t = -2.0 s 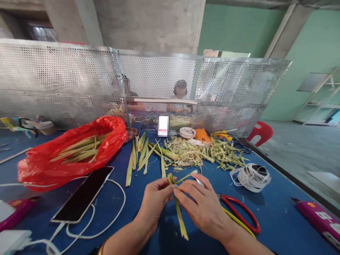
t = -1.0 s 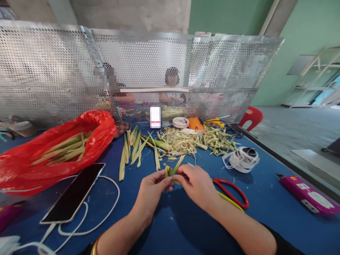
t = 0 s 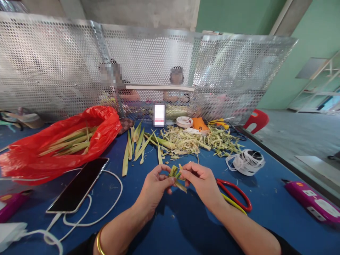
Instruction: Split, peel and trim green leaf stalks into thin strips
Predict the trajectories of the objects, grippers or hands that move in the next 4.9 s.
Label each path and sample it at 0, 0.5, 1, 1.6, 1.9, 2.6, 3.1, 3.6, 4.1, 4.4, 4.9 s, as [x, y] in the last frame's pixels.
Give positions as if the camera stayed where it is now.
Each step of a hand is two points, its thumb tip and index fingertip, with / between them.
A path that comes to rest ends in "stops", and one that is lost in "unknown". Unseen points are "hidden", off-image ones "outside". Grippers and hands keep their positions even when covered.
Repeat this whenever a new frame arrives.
folded green leaf strip piece: [175, 174] [175, 176] [177, 177] [178, 178] [180, 188] [189, 196] [187, 195] [174, 175] [169, 167] [166, 168] [172, 170]
left hand: [178, 177]/[171, 173] [176, 178]/[171, 175] [178, 178]/[172, 175] [178, 183]/[181, 181] [176, 191]/[181, 194] [191, 207]/[187, 213] [192, 193]/[188, 203] [179, 176]/[178, 182] [174, 167]/[173, 175] [171, 164]/[170, 168] [178, 173]/[178, 169]
right hand: [181, 171]/[182, 176] [181, 177]/[181, 182] [182, 176]/[183, 183] [180, 177]/[177, 170] [181, 178]/[181, 182] [177, 176]/[179, 180] [180, 173]/[177, 171] [185, 163]/[186, 167] [163, 184]/[163, 190] [159, 195]/[162, 206] [165, 189]/[165, 196]

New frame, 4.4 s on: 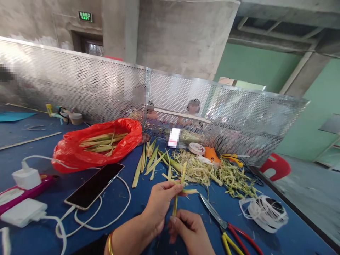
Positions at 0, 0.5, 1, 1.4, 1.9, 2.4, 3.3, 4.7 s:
folded green leaf strip piece: [180, 187] [185, 191] [187, 191] [185, 190] [185, 191] [183, 193] [191, 206] [186, 195]
left hand: [186, 184]/[184, 188] [192, 196]/[191, 192] [193, 194]/[192, 190] [190, 191]/[189, 185] [190, 191]/[189, 190] [190, 194]/[188, 188] [198, 210]/[197, 217] [188, 184]/[193, 194]
right hand: [170, 214]/[170, 229] [177, 208]/[174, 219] [177, 209]/[175, 221] [193, 198]/[194, 201] [193, 205]/[198, 221] [187, 209]/[186, 222] [201, 188]/[197, 199] [211, 182]/[207, 177]

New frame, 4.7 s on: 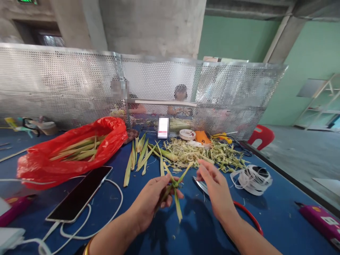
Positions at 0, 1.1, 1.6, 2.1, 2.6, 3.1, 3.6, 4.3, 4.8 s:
folded green leaf strip piece: [175, 185] [175, 181] [174, 184] [171, 179] [173, 184] [182, 200] [186, 205] [175, 185] [175, 186]
left hand: [175, 174]/[182, 183] [179, 182]/[177, 175] [178, 184]/[180, 180] [172, 173]/[177, 175] [177, 181]/[177, 185] [186, 202]/[181, 217] [188, 210]/[180, 224] [177, 178]/[179, 183] [180, 185]/[180, 189]
right hand: [199, 166]/[195, 163] [170, 195]/[166, 198] [170, 199]/[174, 215] [179, 185]/[179, 191] [180, 197]/[181, 210] [180, 191]/[184, 201] [183, 188]/[186, 198] [178, 190]/[181, 201] [181, 191]/[184, 201]

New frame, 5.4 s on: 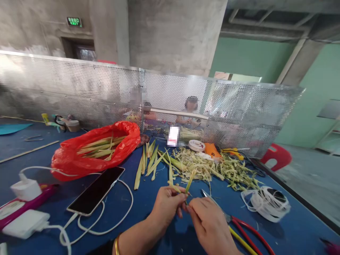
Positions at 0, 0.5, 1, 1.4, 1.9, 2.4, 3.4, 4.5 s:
folded green leaf strip piece: [185, 193] [186, 191] [188, 193] [189, 192] [187, 196] [188, 191] [183, 192] [187, 203]
left hand: [189, 193]/[189, 195] [186, 185]/[190, 187] [190, 194]/[191, 188] [192, 193]/[190, 191] [192, 194]/[193, 192] [190, 192]/[189, 184] [189, 194]/[187, 188] [197, 219]/[196, 233]
right hand: [190, 205]/[192, 218] [198, 190]/[195, 189] [197, 196]/[193, 200] [195, 193]/[191, 196] [195, 190]/[191, 191] [181, 204]/[179, 214] [190, 201]/[190, 210] [192, 202]/[190, 203]

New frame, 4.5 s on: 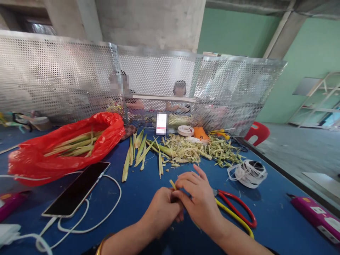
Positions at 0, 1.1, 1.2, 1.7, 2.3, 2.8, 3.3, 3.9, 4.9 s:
folded green leaf strip piece: [174, 188] [177, 178] [175, 182] [173, 186] [181, 198] [174, 185] [174, 182] [170, 177] [177, 183]
left hand: [185, 201]/[185, 214] [170, 173]/[173, 172] [176, 182]/[179, 178] [181, 184]/[180, 184] [190, 198]/[183, 219] [175, 177]/[178, 194] [179, 182]/[183, 177] [178, 178]/[181, 175] [181, 183]/[180, 176]
right hand: [179, 187]/[177, 189] [185, 175]/[183, 180] [183, 179]/[180, 183] [180, 182]/[179, 185] [178, 188]/[178, 183] [182, 190]/[179, 193] [180, 188]/[176, 192] [172, 198]/[165, 193] [185, 182]/[184, 186]

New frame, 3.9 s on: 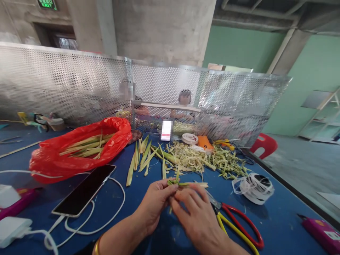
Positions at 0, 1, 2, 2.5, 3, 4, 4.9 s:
folded green leaf strip piece: [174, 183] [181, 190] [172, 183] [184, 192] [183, 190] [180, 189] [181, 191]
left hand: [183, 185]/[185, 183] [186, 190]/[185, 183] [176, 182]/[176, 177] [186, 195]/[189, 189] [189, 196]/[188, 188] [184, 192]/[184, 190] [184, 195]/[180, 192]
right hand: [176, 204]/[169, 200] [189, 190]/[188, 194] [184, 192]/[182, 182] [188, 187]/[189, 194] [187, 184]/[195, 196] [185, 185]/[186, 186] [183, 193]/[184, 196]

